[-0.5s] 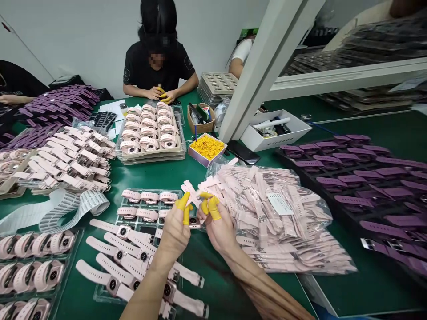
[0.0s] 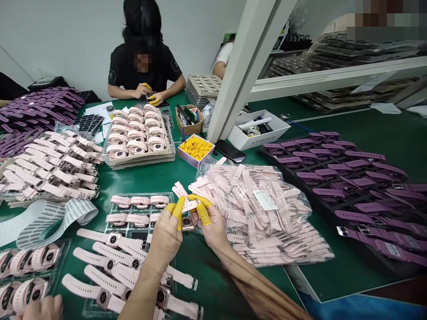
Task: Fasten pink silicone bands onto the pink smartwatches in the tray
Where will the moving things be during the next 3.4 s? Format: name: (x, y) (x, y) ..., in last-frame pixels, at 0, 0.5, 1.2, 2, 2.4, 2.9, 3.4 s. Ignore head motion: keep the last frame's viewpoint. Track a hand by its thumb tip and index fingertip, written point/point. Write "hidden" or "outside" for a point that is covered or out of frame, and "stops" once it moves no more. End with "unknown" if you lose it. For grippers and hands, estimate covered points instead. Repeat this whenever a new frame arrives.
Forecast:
pink smartwatch with silicone band: (189, 209) (190, 211) (171, 216) (166, 219) (166, 218) (171, 212) (185, 212)
left hand: (174, 219)/(184, 204) (180, 220)/(187, 205) (162, 208)/(169, 198) (144, 200)/(153, 201) (149, 202)/(156, 199) (177, 220)/(179, 204) (174, 217)/(177, 200)
right hand: (197, 203)/(191, 199) (194, 206)/(195, 203) (177, 222)/(178, 216) (177, 226)/(176, 224) (177, 229)/(173, 225) (181, 223)/(177, 221) (188, 215)/(185, 208)

